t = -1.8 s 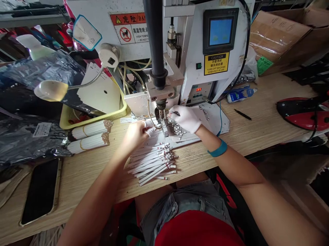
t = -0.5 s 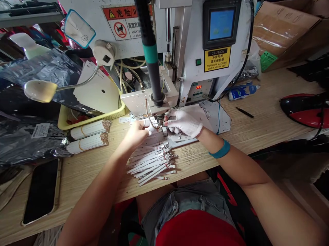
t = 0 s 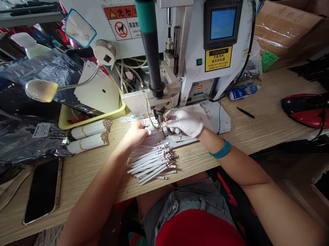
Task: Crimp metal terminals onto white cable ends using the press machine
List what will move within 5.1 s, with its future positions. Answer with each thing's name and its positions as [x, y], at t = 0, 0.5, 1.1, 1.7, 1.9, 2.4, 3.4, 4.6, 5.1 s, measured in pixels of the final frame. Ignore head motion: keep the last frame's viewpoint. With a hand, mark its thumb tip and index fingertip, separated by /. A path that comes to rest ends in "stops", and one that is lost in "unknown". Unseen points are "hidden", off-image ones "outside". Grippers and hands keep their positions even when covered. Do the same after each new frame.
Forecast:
white flat cable: [151, 127] [152, 143] hidden hidden hidden hidden hidden hidden hidden
white flat cable: hidden hidden [148, 132] [152, 128] [151, 127] [151, 127] [153, 143] hidden hidden
small metal terminal: hidden hidden [170, 116] [163, 123] [162, 124] [162, 124] [166, 144] hidden hidden
small metal terminal: hidden hidden hidden hidden hidden hidden [174, 111] [164, 125] [163, 124]
left hand: [153, 133]/[153, 134] [149, 140]/[151, 139] [149, 135]/[149, 138] [155, 132]/[151, 135] [157, 132]/[155, 133] [155, 132]/[152, 133] [158, 142]/[157, 141] [154, 130]/[152, 134] [152, 133]/[151, 134]
right hand: [164, 124]/[167, 121] [173, 114]/[169, 115] [169, 116]/[169, 116] [165, 125]/[166, 121] [165, 125]/[165, 121] [166, 125]/[166, 121] [178, 112]/[175, 112] [167, 125]/[166, 124] [165, 126]/[166, 122]

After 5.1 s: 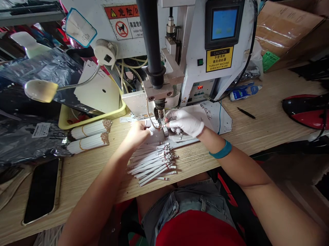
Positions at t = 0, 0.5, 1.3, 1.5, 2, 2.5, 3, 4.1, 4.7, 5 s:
white flat cable: [151, 127] [152, 127] [155, 140] hidden hidden hidden hidden hidden hidden hidden
white flat cable: hidden hidden hidden hidden [151, 130] [152, 129] [151, 127] [151, 142] hidden hidden
small metal terminal: [163, 124] [164, 124] [167, 137] hidden hidden hidden hidden hidden hidden hidden
small metal terminal: hidden hidden hidden [174, 111] [171, 115] [164, 124] [163, 123] [165, 143] hidden hidden
left hand: [152, 134]/[151, 134] [155, 132]/[155, 132] [156, 142]/[156, 141] [151, 138]/[153, 136] [154, 131]/[152, 134] [155, 132]/[151, 135] [152, 133]/[151, 133] [152, 142]/[151, 143] [149, 129]/[150, 129] [147, 128]/[150, 129]
right hand: [166, 126]/[166, 122] [167, 127]/[167, 122] [180, 111]/[177, 110] [178, 112]/[175, 112] [172, 114]/[172, 117] [165, 125]/[166, 121] [165, 124]/[168, 121] [173, 115]/[171, 114] [174, 117]/[170, 117] [171, 118]/[169, 119]

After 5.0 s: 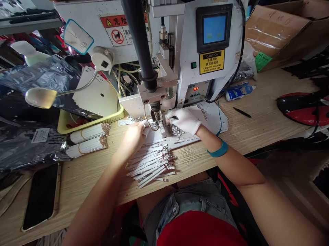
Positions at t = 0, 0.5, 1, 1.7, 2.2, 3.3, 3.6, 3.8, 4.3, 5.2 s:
white flat cable: [145, 125] [148, 129] [150, 130] [149, 130] [149, 129] hidden hidden hidden hidden hidden
small metal terminal: hidden [168, 116] [162, 126] [160, 126] [161, 126] hidden hidden hidden hidden hidden
small metal terminal: hidden hidden hidden hidden hidden hidden hidden [168, 120] [168, 122] [162, 125]
left hand: [145, 131]/[148, 131] [149, 130]/[149, 132] [154, 134]/[150, 137] [153, 134]/[151, 136] [148, 136]/[150, 135] [151, 137]/[150, 138] [151, 132]/[152, 133] [150, 131]/[150, 132] [152, 133]/[151, 135] [154, 134]/[151, 137]
right hand: [169, 119]/[166, 121] [172, 117]/[166, 119] [166, 126]/[162, 126] [164, 128]/[164, 124] [164, 128]/[166, 123] [170, 122]/[167, 123] [169, 121]/[166, 123] [170, 119]/[167, 121] [171, 122]/[168, 122] [162, 124]/[164, 125]

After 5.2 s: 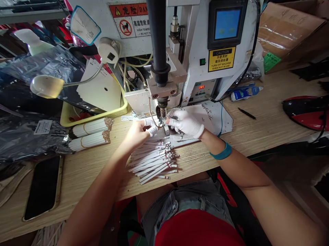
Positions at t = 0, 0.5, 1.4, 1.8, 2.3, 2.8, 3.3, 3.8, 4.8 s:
small metal terminal: [166, 122] [167, 124] [165, 123] [165, 123] [165, 123] [166, 134] hidden hidden hidden
small metal terminal: hidden hidden hidden hidden hidden hidden hidden [172, 118] [164, 123]
left hand: [157, 131]/[155, 133] [158, 130]/[156, 133] [156, 131]/[153, 134] [154, 131]/[153, 134] [154, 132]/[154, 133] [157, 135]/[155, 137] [149, 127]/[150, 128] [149, 128]/[151, 130] [154, 132]/[153, 133]
right hand: [166, 121]/[168, 122] [168, 123]/[168, 122] [167, 123]/[166, 120] [167, 123]/[169, 120] [166, 124]/[170, 120] [172, 119]/[171, 116] [176, 124]/[175, 122] [174, 118]/[172, 117] [167, 124]/[168, 121]

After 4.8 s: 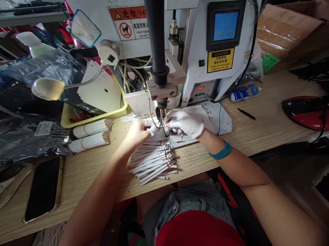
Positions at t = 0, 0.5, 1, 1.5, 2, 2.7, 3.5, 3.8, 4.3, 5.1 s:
small metal terminal: hidden hidden hidden hidden hidden [171, 118] [164, 123] stops
left hand: [153, 132]/[153, 134] [154, 132]/[153, 134] [154, 133]/[154, 135] [146, 129]/[146, 130] [144, 130]/[146, 131] [146, 131]/[148, 134] [154, 132]/[152, 134] stops
right hand: [166, 124]/[167, 122] [168, 126]/[168, 122] [171, 121]/[171, 119] [178, 117]/[175, 117] unknown

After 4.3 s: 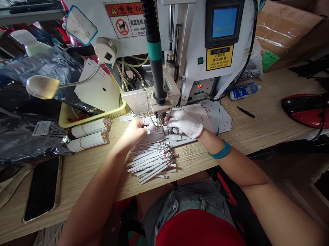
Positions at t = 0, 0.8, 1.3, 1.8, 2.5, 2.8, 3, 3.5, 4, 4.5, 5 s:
white flat cable: [151, 126] [150, 127] [150, 126] [150, 126] [150, 139] hidden hidden hidden hidden hidden hidden
small metal terminal: hidden hidden hidden hidden hidden hidden [171, 122] [165, 123] stops
left hand: [151, 131]/[149, 134] [152, 131]/[150, 134] [151, 131]/[150, 132] [152, 131]/[152, 132] [150, 139]/[151, 137] [149, 134]/[151, 137] [149, 134]/[153, 135] [153, 130]/[152, 132] stops
right hand: [167, 124]/[166, 121] [166, 124]/[167, 121] [167, 124]/[167, 120] [167, 124]/[167, 120] [179, 121]/[176, 120] [176, 124]/[176, 122] [172, 123]/[173, 121] [166, 123]/[166, 122] [166, 124]/[166, 120] stops

